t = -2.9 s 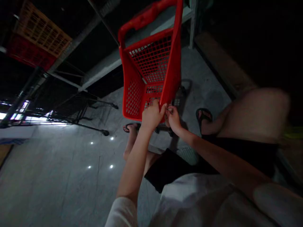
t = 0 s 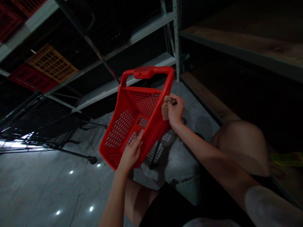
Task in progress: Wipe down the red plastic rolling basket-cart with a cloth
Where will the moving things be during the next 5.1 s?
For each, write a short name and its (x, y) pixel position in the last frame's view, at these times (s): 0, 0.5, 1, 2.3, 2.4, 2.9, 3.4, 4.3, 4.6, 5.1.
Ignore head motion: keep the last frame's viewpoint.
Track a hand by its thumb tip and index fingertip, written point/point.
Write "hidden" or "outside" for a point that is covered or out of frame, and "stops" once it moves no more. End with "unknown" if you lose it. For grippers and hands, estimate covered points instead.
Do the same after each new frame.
red plastic basket-cart: (137, 119) (137, 119) (138, 115) (141, 124) (141, 122) (143, 118) (147, 114) (152, 112) (151, 113) (154, 112)
small beige cloth: (166, 108) (169, 125) (160, 119) (172, 160) (168, 159) (152, 155) (154, 150) (140, 125) (134, 122) (145, 135)
left hand: (141, 144)/(144, 129) (139, 146)/(141, 131) (146, 139)/(149, 126) (174, 168)/(173, 158) (166, 166)/(167, 157) (154, 164)/(154, 156) (153, 162)/(155, 152) (142, 129)/(135, 122) (137, 125)/(131, 119) (148, 137)/(143, 129)
right hand: (170, 104)/(169, 101) (169, 121)/(169, 120) (160, 119)/(160, 118) (159, 142)/(155, 143) (156, 145)/(155, 147) (160, 149)/(162, 148) (167, 139)/(169, 138) (165, 147)/(169, 149) (162, 148)/(167, 153) (167, 147)/(170, 145)

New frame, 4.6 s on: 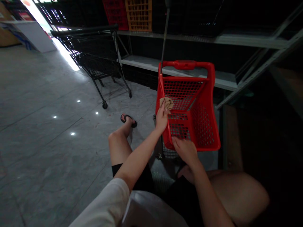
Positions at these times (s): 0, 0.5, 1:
small beige cloth: (167, 104) (165, 119) (169, 123)
left hand: (167, 107)/(166, 100) (167, 122)/(167, 115) (169, 129)/(168, 122)
right hand: (173, 138)/(170, 144) (176, 141)/(176, 142) (179, 142)/(179, 145)

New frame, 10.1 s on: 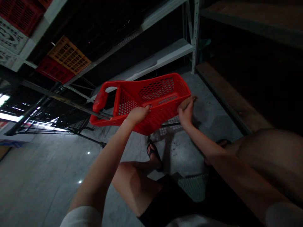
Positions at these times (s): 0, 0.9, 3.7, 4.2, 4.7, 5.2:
small beige cloth: hidden (166, 101) (183, 95) (151, 136) (168, 112) (167, 112)
left hand: (149, 111)/(148, 110) (152, 99)/(150, 101) (153, 102)/(150, 105) (152, 101)/(150, 104) (153, 101)/(151, 103) (137, 111)/(133, 113)

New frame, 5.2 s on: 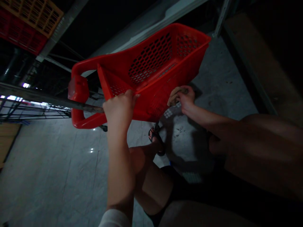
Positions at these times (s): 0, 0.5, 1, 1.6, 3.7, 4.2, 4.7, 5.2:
red plastic basket-cart: (144, 74) (143, 72) (141, 71) (140, 73) (136, 80) (130, 81) (137, 81) (136, 99)
small beige cloth: (176, 96) (159, 109) (158, 103) (163, 90) (202, 66) (167, 102) (167, 94) hidden
left hand: (134, 98)/(129, 99) (139, 88)/(135, 91) (138, 87)/(135, 90) (136, 87)/(133, 93) (142, 91)/(138, 99) (141, 89)/(140, 95) (148, 90)/(149, 94) (172, 132)/(175, 111)
right hand: (176, 94)/(180, 89) (155, 112)/(157, 107) (157, 109)/(151, 107) (162, 92)/(159, 87) (201, 68)/(203, 60) (166, 108)/(165, 104) (162, 98)/(162, 91) (161, 124)/(158, 105)

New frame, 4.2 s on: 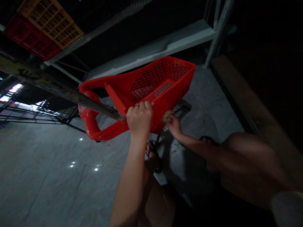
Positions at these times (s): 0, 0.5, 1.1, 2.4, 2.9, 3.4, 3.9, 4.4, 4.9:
red plastic basket-cart: (141, 95) (148, 95) (153, 112) (159, 118) (160, 117) (161, 114) (160, 112) (164, 95) (188, 90)
small beige cloth: (168, 117) (171, 109) hidden (96, 119) (127, 140) hidden (135, 112) (122, 89) (137, 100)
left hand: (151, 103)/(148, 108) (157, 105)/(157, 108) (183, 144)/(188, 125) (93, 117)/(99, 111) (115, 144)/(121, 133) unknown
right hand: (167, 122)/(166, 118) (166, 113)/(167, 106) (175, 136)/(170, 118) (142, 135)/(139, 129) (145, 126)/(142, 126) (144, 125)/(142, 127) (149, 115)/(145, 115) (148, 105)/(149, 105) (148, 101)/(150, 98)

